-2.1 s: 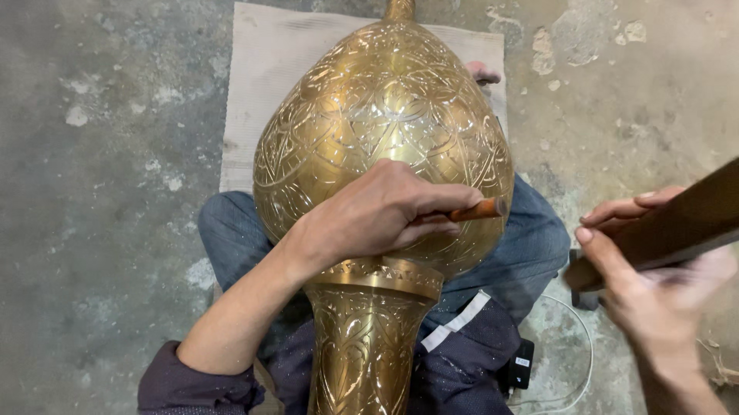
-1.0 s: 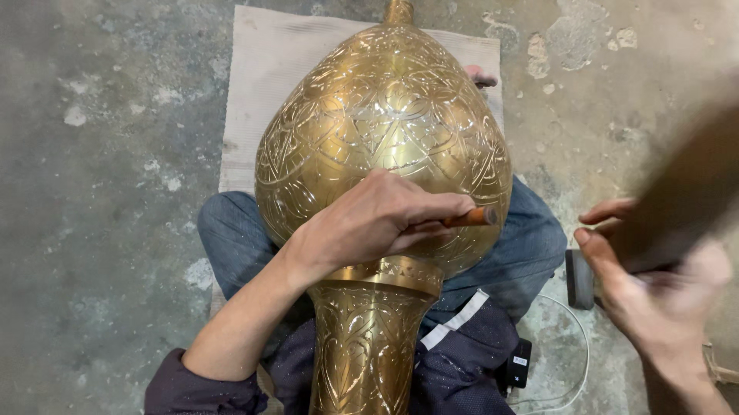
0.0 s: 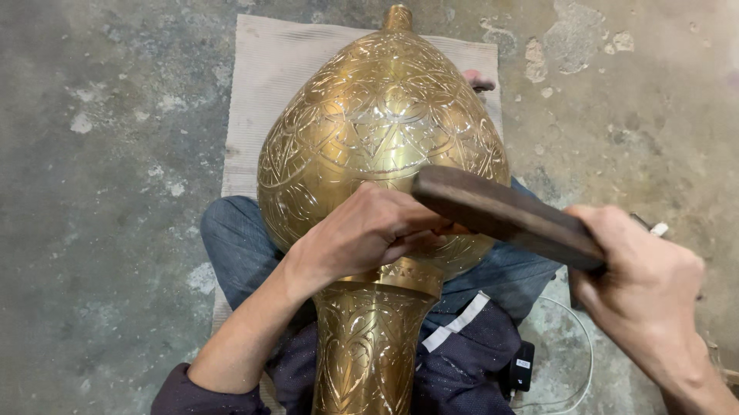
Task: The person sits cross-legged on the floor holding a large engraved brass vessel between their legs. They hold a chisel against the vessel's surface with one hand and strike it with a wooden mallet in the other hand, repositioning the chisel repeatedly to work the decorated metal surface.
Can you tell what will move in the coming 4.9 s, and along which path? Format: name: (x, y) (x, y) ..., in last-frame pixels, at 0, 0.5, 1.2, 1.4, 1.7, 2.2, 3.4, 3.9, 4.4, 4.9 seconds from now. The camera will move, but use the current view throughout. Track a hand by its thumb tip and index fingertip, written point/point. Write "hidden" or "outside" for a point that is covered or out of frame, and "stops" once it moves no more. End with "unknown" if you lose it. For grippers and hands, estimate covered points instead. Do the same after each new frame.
orange-handled chisel: (446, 228) (428, 224) (402, 218) (406, 226) (408, 229) (412, 232) (422, 229) (421, 230) (341, 136) (455, 179)
dark flat wooden mallet: (516, 219) (502, 224) (522, 211) (531, 212) (500, 229) (607, 201) (550, 213) (553, 219) (595, 220) (505, 235)
left hand: (438, 228)/(461, 222) (437, 240)/(447, 238) (412, 227)/(417, 206) (419, 233)/(424, 211) (418, 234)/(422, 223) (402, 238)/(418, 216) (421, 240)/(425, 224) (413, 242)/(419, 223) (362, 165)/(359, 148) (445, 203)/(479, 161)
right hand: (584, 249)/(577, 216) (575, 251)/(578, 219) (571, 244)/(574, 208) (588, 242)/(590, 204) (599, 238)/(590, 203) (592, 239)/(611, 179) (565, 243)/(582, 202) (573, 243)/(589, 200) (530, 261)/(553, 232) (487, 268)/(507, 239)

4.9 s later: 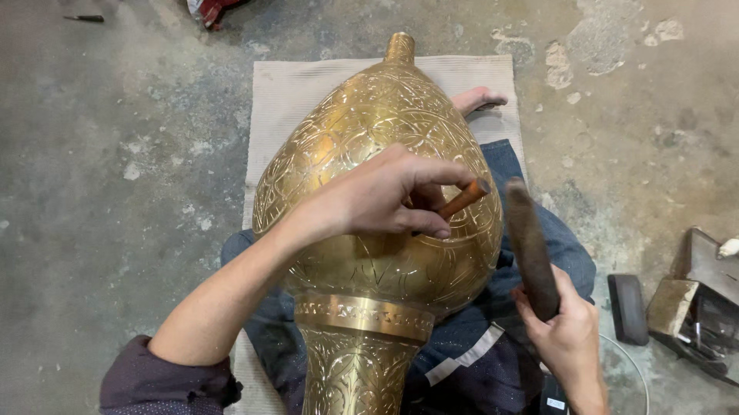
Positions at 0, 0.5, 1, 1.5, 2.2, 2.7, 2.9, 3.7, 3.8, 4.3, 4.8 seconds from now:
orange-handled chisel: (457, 204) (464, 236) (467, 231) (472, 224) (476, 219) (479, 215) (480, 214) (479, 213) (480, 216) (482, 214) (490, 212)
dark flat wooden mallet: (532, 256) (606, 267) (558, 265) (616, 270) (636, 265) (599, 238) (618, 238) (700, 197) (572, 211) (700, 177) (723, 218)
left hand: (448, 230)/(482, 185) (451, 256)/(488, 234) (450, 250)/(483, 227) (455, 250)/(479, 231) (460, 247)/(494, 219) (463, 244)/(495, 217) (464, 243)/(489, 215) (468, 238)/(490, 215) (469, 241)/(489, 217) (472, 240)/(489, 220) (475, 241)/(491, 216)
right hand: (514, 292)/(535, 260) (539, 290)/(570, 262) (560, 291)/(582, 265) (575, 285)/(603, 254) (593, 292)/(612, 261) (606, 275)/(618, 236) (600, 270)/(614, 227) (599, 253)/(617, 225) (599, 258)/(610, 221) (603, 252)/(623, 205) (620, 238)/(652, 186)

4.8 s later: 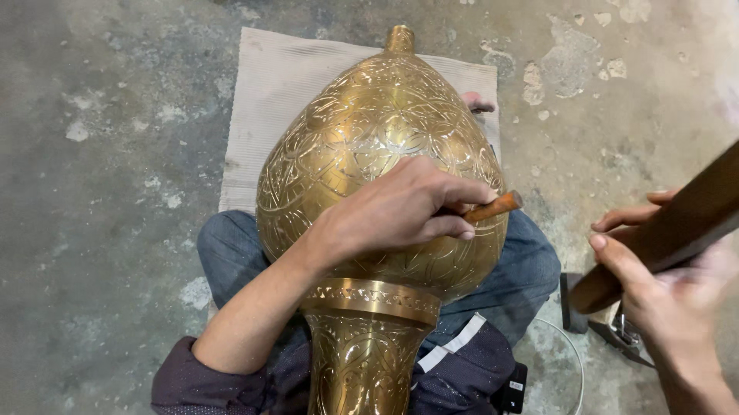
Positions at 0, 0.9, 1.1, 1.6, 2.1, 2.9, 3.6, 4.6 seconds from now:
orange-handled chisel: (484, 211) (484, 213) (482, 215) (478, 225) (476, 225) (466, 232) (371, 173) (384, 186)
dark flat wooden mallet: (670, 228) (664, 209) (639, 191) (563, 218) (549, 220) (540, 237) (537, 209) (456, 90)
left hand: (470, 237)/(483, 214) (477, 235)/(493, 217) (474, 238)/(486, 220) (469, 244)/(469, 232) (468, 248)/(478, 232) (456, 249)/(469, 236) (392, 188)/(381, 177) (401, 191)/(398, 184)
right hand: (587, 241)/(617, 198) (575, 241)/(601, 204) (581, 240)/(606, 204) (582, 256)/(597, 217) (584, 258)/(592, 229) (575, 265)/(586, 241) (580, 254)/(579, 210) (572, 82)/(514, 67)

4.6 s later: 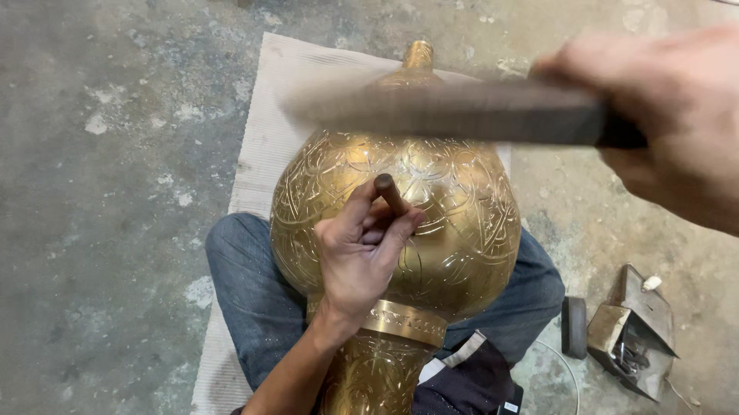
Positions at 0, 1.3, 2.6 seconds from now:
orange-handled chisel: (395, 201) (409, 211) (406, 218)
dark flat wooden mallet: (473, 112) (486, 164) (532, 165)
left hand: (411, 206)/(408, 199) (425, 225)/(418, 210) (415, 237)/(409, 223)
right hand: (590, 114)/(533, 94) (569, 155)/(538, 125) (583, 204)/(557, 159)

